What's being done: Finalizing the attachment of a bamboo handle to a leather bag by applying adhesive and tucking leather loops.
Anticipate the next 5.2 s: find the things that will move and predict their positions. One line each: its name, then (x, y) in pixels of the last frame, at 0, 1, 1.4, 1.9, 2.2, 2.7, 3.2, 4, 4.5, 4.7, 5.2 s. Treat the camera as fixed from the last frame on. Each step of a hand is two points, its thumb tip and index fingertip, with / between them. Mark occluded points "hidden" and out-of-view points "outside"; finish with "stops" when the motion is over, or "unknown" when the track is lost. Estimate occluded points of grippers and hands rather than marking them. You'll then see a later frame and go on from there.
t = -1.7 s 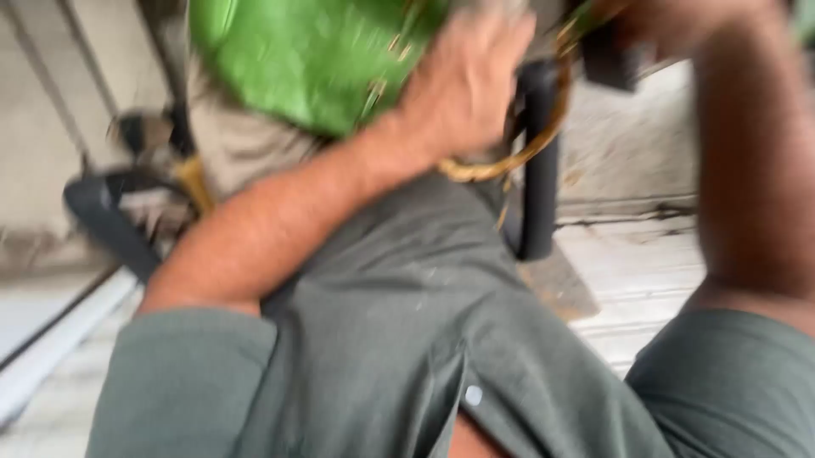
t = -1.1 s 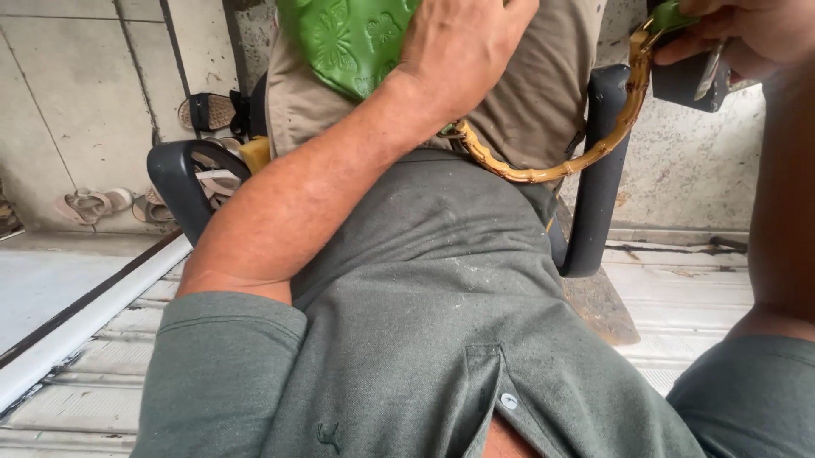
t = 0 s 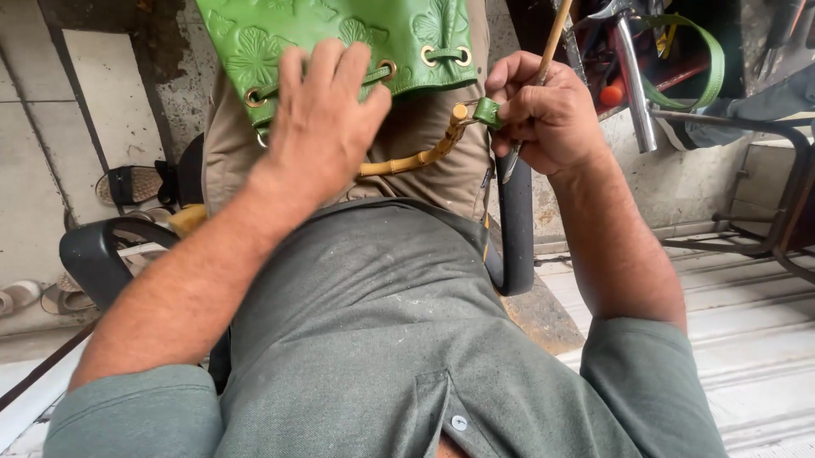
green embossed leather bag: (334, 38) (309, 6) outside outside outside outside outside outside outside (305, 55) (311, 73)
curved bamboo handle: (407, 163) (292, 178) (328, 162) (306, 97) (332, 29) (315, 52) (316, 66) (329, 54) (378, 257) (430, 280) (452, 240)
wooden-handled glue brush: (541, 79) (495, 115) (481, 113) (485, 48) (477, 51) (493, 53) (496, 57) (366, 119) (479, 253) (501, 257) (498, 165)
left hand: (358, 100)/(361, 115) (356, 214)/(379, 193) (355, 29)/outside outside outside (347, 0)/outside (344, 29)/(352, 0) outside (303, 81)/(276, 120) (329, 184)/(318, 205) (332, 191)/(330, 191)
right hand: (504, 118)/(493, 89) (461, 154)/(465, 129) (450, 157)/(455, 137) (442, 98)/(451, 81) (439, 95)/(448, 80) (443, 87)/(457, 70) (444, 87)/(458, 74) (379, 128)/(372, 80) (491, 218)/(468, 214) (519, 240)/(508, 227) (496, 168)/(475, 167)

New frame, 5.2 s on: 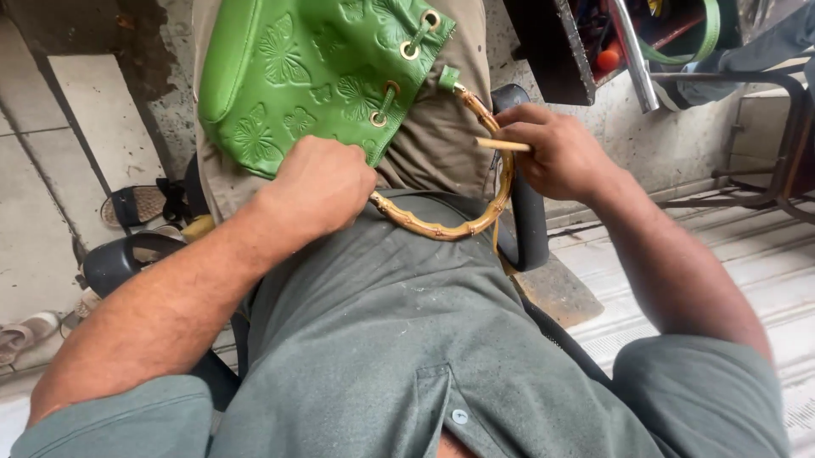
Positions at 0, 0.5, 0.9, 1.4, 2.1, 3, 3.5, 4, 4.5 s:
curved bamboo handle: (478, 225) (485, 224) (493, 222) (495, 205) (503, 200) (477, 174) (472, 170) (470, 166) (476, 169)
wooden-handled glue brush: (516, 146) (532, 103) (546, 115) (549, 84) (564, 133) (557, 111) (606, 100) (648, 60) (648, 20)
left hand: (355, 190)/(352, 190) (454, 96)/(447, 87) (475, 88)/(469, 63) (486, 82)/(492, 65) (493, 86)/(477, 46) (495, 66)/(482, 23) (504, 74)/(508, 58) (513, 79)/(507, 68) (517, 105)/(518, 77)
right hand: (514, 149)/(494, 151) (497, 147)/(506, 122) (506, 149)/(522, 118) (505, 135)/(508, 98) (497, 118)/(509, 98) (497, 72)/(527, 51) (505, 92)/(582, 37) (537, 103)/(558, 66) (540, 86)/(558, 53)

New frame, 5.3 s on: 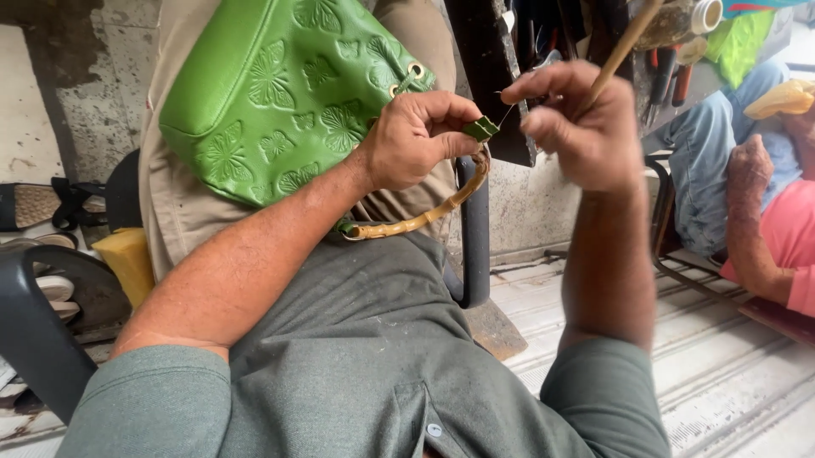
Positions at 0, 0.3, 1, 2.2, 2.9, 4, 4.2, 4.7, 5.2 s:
curved bamboo handle: (446, 207) (449, 215) (445, 248) (399, 243) (400, 240) (429, 258) (420, 265) (417, 258) (438, 253)
wooden-handled glue brush: (605, 76) (544, 144) (476, 283) (430, 319) (428, 320) (483, 276) (479, 213) (477, 190) (497, 182)
left hand: (480, 143)/(488, 125) (459, 148)/(464, 144) (427, 252)/(421, 249) (382, 274)/(373, 278) (380, 274)/(361, 285) (390, 274)/(351, 277) (394, 270)/(357, 273) (404, 258)/(367, 225) (400, 243)/(374, 225)
right hand: (513, 125)/(516, 99) (474, 163)/(479, 149) (426, 278)/(435, 225) (396, 279)/(414, 255) (387, 289)/(398, 258) (416, 293)/(421, 205) (408, 266)/(413, 206) (400, 241)/(429, 205) (422, 234)/(434, 171)

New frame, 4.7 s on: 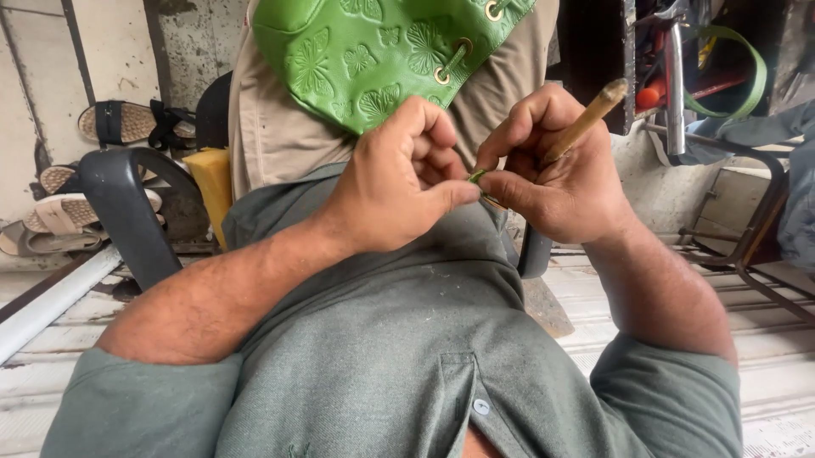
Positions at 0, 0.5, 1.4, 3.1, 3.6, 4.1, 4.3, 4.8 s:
curved bamboo handle: (494, 198) (519, 194) (529, 172) (561, 146) (553, 152) hidden hidden hidden
wooden-handled glue brush: (576, 130) (604, 119) (662, 70) hidden outside outside outside outside
left hand: (479, 198)/(447, 155) (478, 181)/(458, 152) (547, 137)/(598, 65) (609, 113)/(616, 47) (604, 120)/(607, 66) (622, 140)/(624, 82) stops
right hand: (478, 179)/(517, 142) (505, 172)/(532, 101) (570, 121)/(620, 92) unknown

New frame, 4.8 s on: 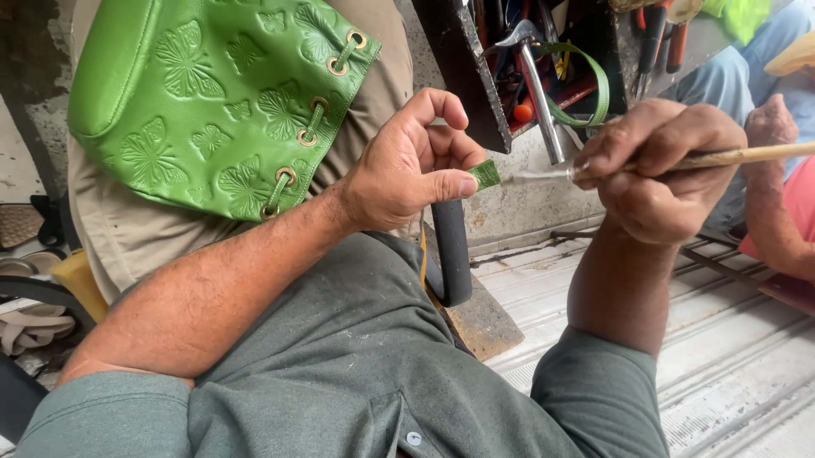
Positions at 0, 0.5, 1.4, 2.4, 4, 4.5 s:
curved bamboo handle: hidden hidden (419, 206) (461, 203) (454, 201) (448, 213)
wooden-handled glue brush: (662, 163) (665, 161) (640, 196) (494, 344) hidden (564, 191)
left hand: (473, 186)/(459, 131) (471, 188)/(455, 131) (447, 177)/(429, 121) (388, 231)/(404, 171) (381, 232)/(401, 168) (383, 243)/(404, 185)
right hand: (605, 169)/(638, 178) (605, 168)/(645, 163) (592, 183)/(624, 180) (468, 338)/(496, 346) unknown

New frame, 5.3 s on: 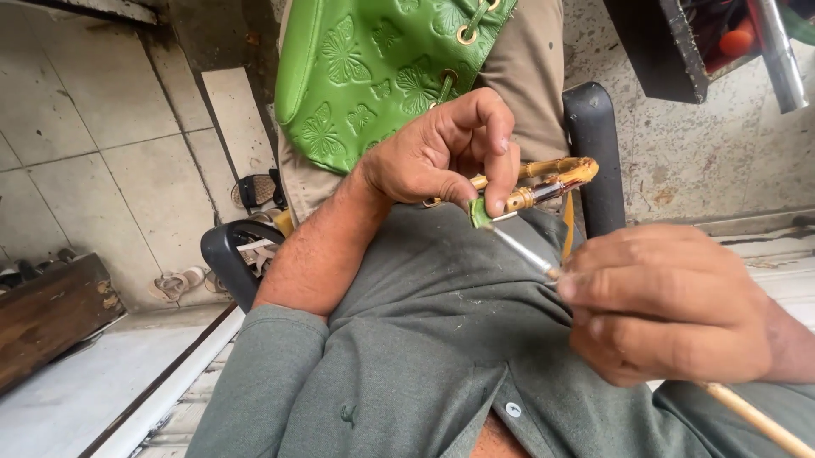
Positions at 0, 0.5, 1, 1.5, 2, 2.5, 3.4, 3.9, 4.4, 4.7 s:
green embossed leather bag: (379, 70) (379, 70) (379, 70) (379, 70) (379, 70) (379, 70) (351, 65) (351, 62) (364, 80) (367, 88)
curved bamboo handle: (563, 173) (565, 173) (567, 171) (492, 176) (436, 198) (498, 177) (543, 165) stops
wooden-handled glue brush: (637, 331) (589, 332) (609, 349) outside outside outside outside outside outside (639, 84)
left hand: (472, 202)/(493, 151) (473, 203)/(496, 152) (477, 205)/(499, 153) (564, 148)/(544, 77) (561, 164)/(539, 107) (508, 122)/(484, 83) (485, 49)/outside (452, 20)/outside (449, 9)/(468, 4) (455, 14)/(462, 11)
right hand: (570, 314)/(603, 326) (542, 342)/(564, 336) (560, 356)/(590, 356) outside (791, 156)/outside outside unknown

